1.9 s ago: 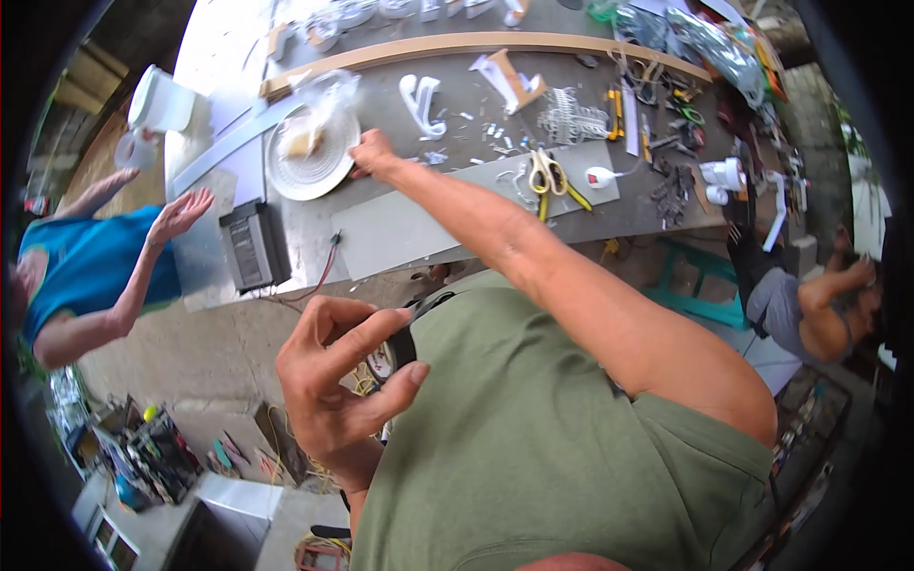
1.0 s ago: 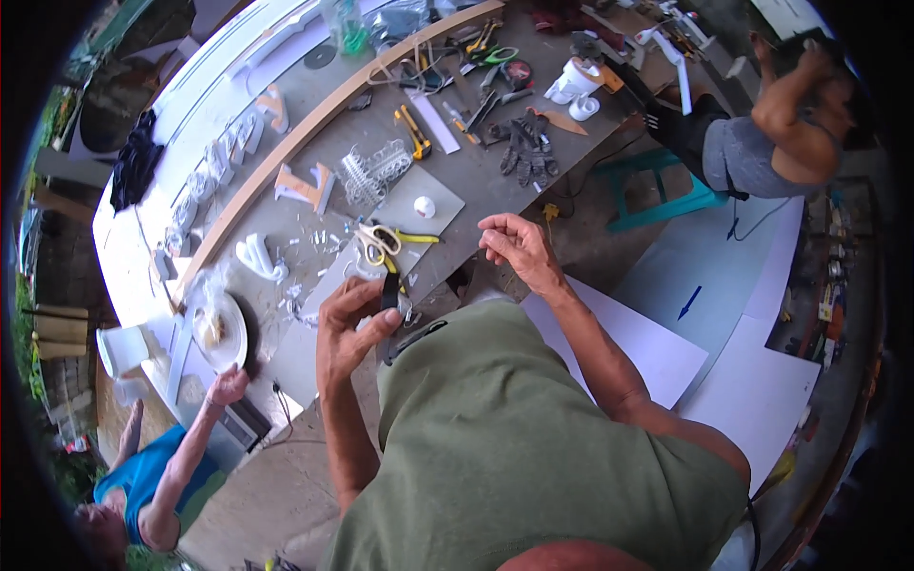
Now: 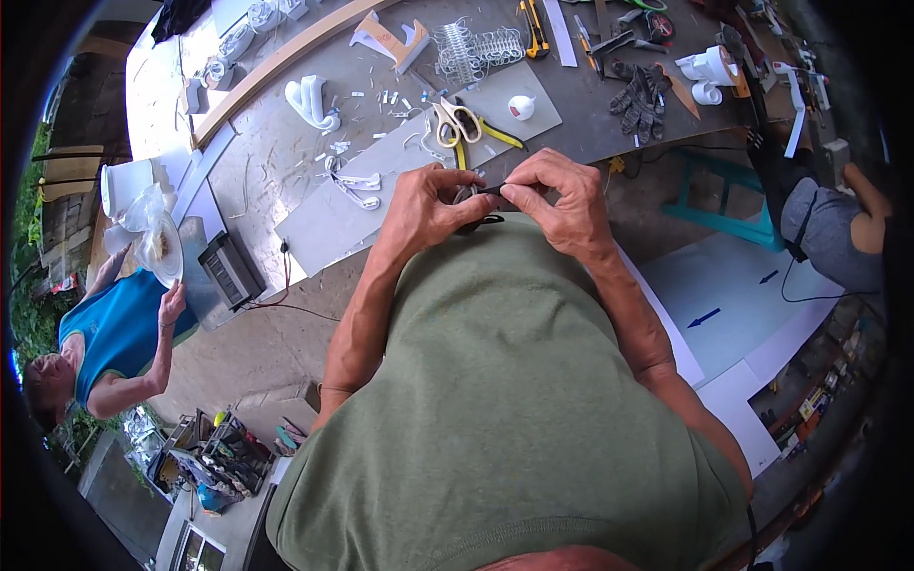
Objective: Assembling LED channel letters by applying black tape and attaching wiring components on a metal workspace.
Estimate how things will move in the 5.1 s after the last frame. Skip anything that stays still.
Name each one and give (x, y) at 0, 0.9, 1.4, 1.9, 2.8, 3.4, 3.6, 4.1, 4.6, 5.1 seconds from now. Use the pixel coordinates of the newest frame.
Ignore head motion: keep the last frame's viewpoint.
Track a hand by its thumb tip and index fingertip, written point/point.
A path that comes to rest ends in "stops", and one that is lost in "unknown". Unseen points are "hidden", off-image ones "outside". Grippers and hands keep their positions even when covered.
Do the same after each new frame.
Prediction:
black electrical tape roll: (468, 197) (511, 190) (509, 183) (478, 220) (292, 311) (274, 284) (278, 259) (300, 229) (299, 225) (318, 220)
white cup: hidden (726, 134) (720, 115) (708, 119) (180, 203) (140, 243) (140, 243) (140, 243) hidden hidden
cream-handled scissors: (453, 118) (453, 118) (453, 118) (453, 118) (453, 118) (453, 118) (453, 118) (463, 112) (441, 201) (424, 214)
left hand: (491, 206)/(480, 191) (516, 218)/(539, 163) (515, 214)/(528, 164) (496, 226)/(494, 175) (301, 328)/(284, 290) (279, 302)/(267, 260) (279, 280)/(276, 234) (297, 257)/(296, 169) (297, 254)/(300, 152) (321, 251)/(320, 141)
right hand: (508, 188)/(514, 183) (555, 121)/(539, 159) (689, 110)/(711, 101) (702, 119)/(734, 104) (227, 164)/(193, 148) (274, 162)/(270, 159) (413, 165)/(412, 161) (477, 125)/(488, 117) (454, 223)/(455, 196) (459, 250)/(459, 226)

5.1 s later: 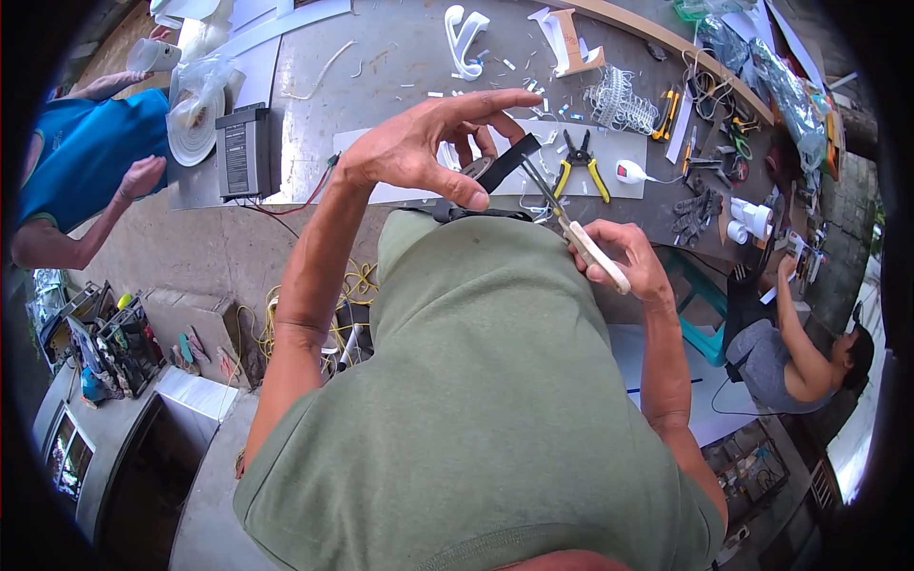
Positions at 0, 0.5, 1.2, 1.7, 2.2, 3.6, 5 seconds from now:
black electrical tape roll: (484, 173) (490, 176) (490, 179) (404, 137) (392, 131) stops
cream-handled scissors: (571, 228) (564, 219) (558, 217) (576, 159) (567, 131) (576, 143) (576, 143)
small piece of black tape: hidden hidden hidden (405, 89) hidden (539, 173) (502, 181)
white channel letter with LED wires: (459, 145) (459, 145) (459, 145) (459, 145) (459, 145) (459, 145) (462, 178)
left hand: (485, 211)/(529, 100) (493, 215)/(533, 105) (493, 218)/(532, 109) (425, 152)/(405, 76) (405, 139)/(390, 82) (485, 164)/(487, 142) (489, 187)/(488, 187)
right hand: (585, 275)/(576, 250) (574, 265)/(569, 243) (564, 260)/(566, 240) (567, 184)/(583, 174) (578, 148)/(582, 141) (545, 180)/(541, 177) (510, 189)/(507, 183)

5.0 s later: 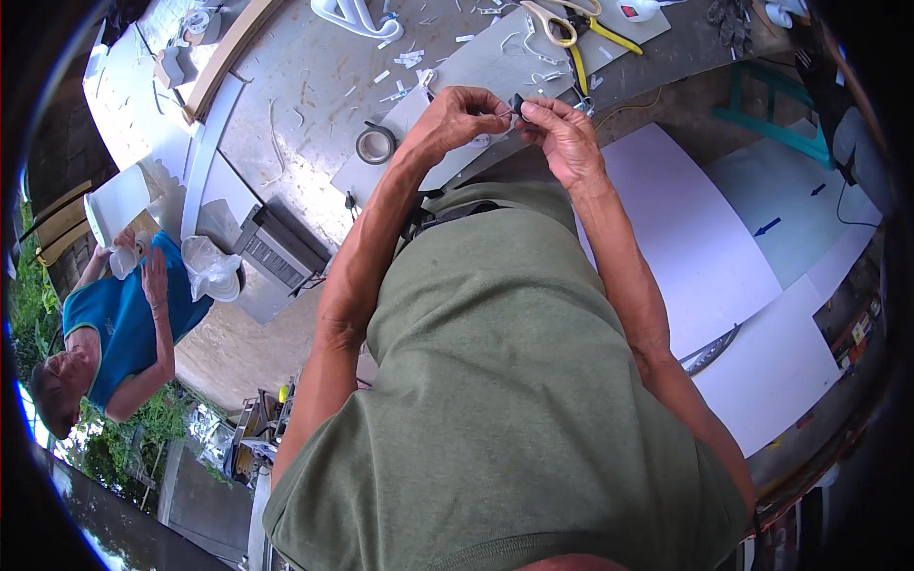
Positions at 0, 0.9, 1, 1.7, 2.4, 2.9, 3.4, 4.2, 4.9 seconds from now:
small piece of black tape: (516, 104) (516, 119) (517, 118) (515, 116) (517, 115) (513, 121) stops
white channel letter with LED wires: (474, 131) (437, 76) stops
right hand: (529, 107)/(523, 102) (527, 117)/(522, 118) (527, 116)/(523, 117) (522, 116)/(518, 116) (524, 116)/(518, 113) (520, 121)/(514, 118) (519, 121)/(514, 118) (517, 119)/(512, 117) (529, 126)/(527, 130)

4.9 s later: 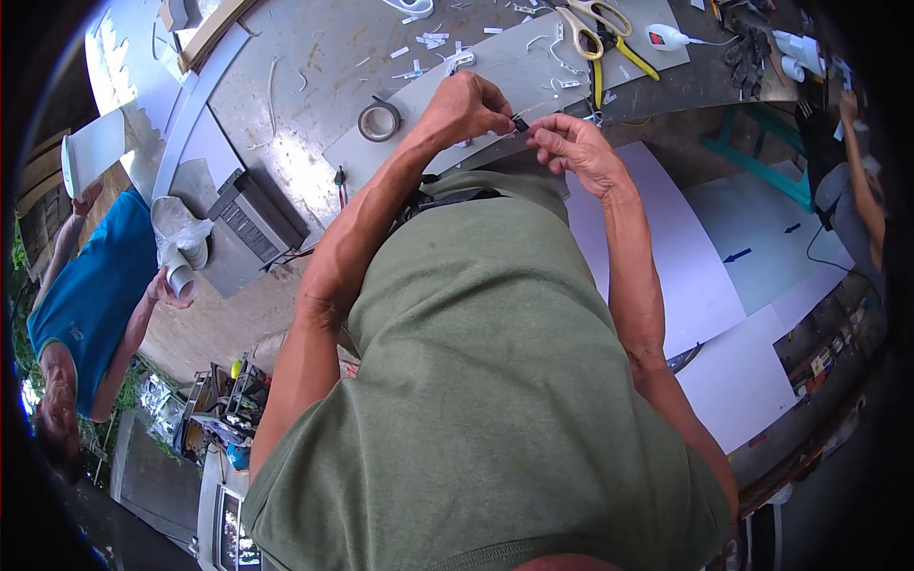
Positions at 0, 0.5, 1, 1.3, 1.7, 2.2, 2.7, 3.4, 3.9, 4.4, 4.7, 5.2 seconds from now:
white channel letter with LED wires: (460, 64) (464, 62) (465, 65) (468, 67) (471, 69) (469, 131) (469, 133) (475, 133) (474, 134) (476, 133) (490, 136) (487, 115)
left hand: (506, 127)/(504, 117) (506, 126)/(506, 113) (508, 133)/(508, 117) (509, 132)/(507, 120) (508, 122)/(507, 114) (511, 119)/(512, 121) (515, 122)/(515, 118) (512, 131)/(516, 127) (513, 122)/(518, 122) stops
right hand: (539, 128)/(535, 132) (527, 123)/(522, 113) (526, 129)/(524, 123) (530, 127)/(526, 121) (530, 119)/(522, 115) (539, 119)/(530, 110) (538, 120)/(531, 108) (540, 134)/(540, 130) (536, 130)/(528, 113) (535, 125)/(532, 112) (531, 126)/(531, 116) (530, 127)/(533, 128)

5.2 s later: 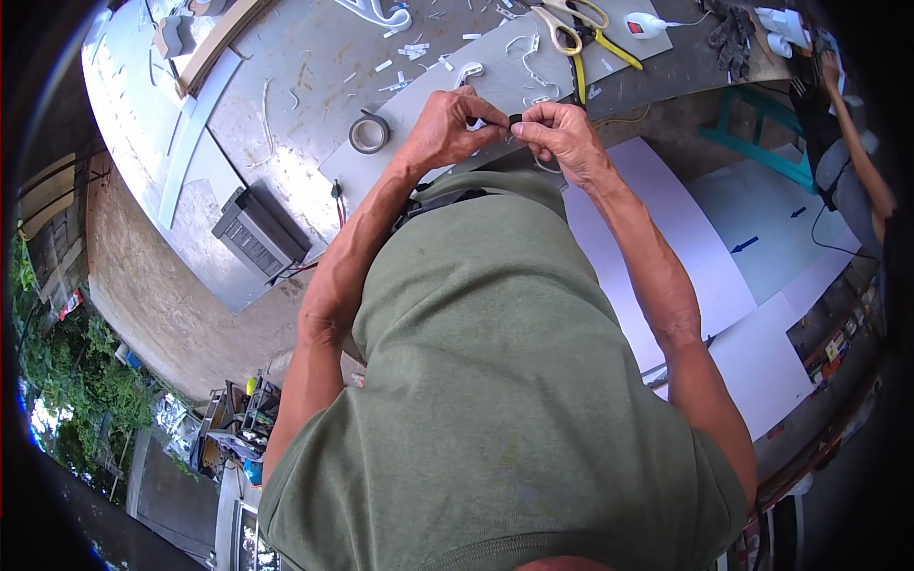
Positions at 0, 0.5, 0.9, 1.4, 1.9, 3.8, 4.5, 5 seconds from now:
white channel letter with LED wires: (473, 120) (475, 118) (474, 136) (473, 135) (476, 115) (477, 139) (484, 88) (488, 86)
right hand: (516, 128)/(520, 129) (515, 132)/(522, 125) (513, 131)/(523, 110) (517, 129)/(516, 115) (516, 126)/(519, 120) (523, 131)/(515, 117) (523, 135)/(527, 134) (524, 142)/(534, 125)

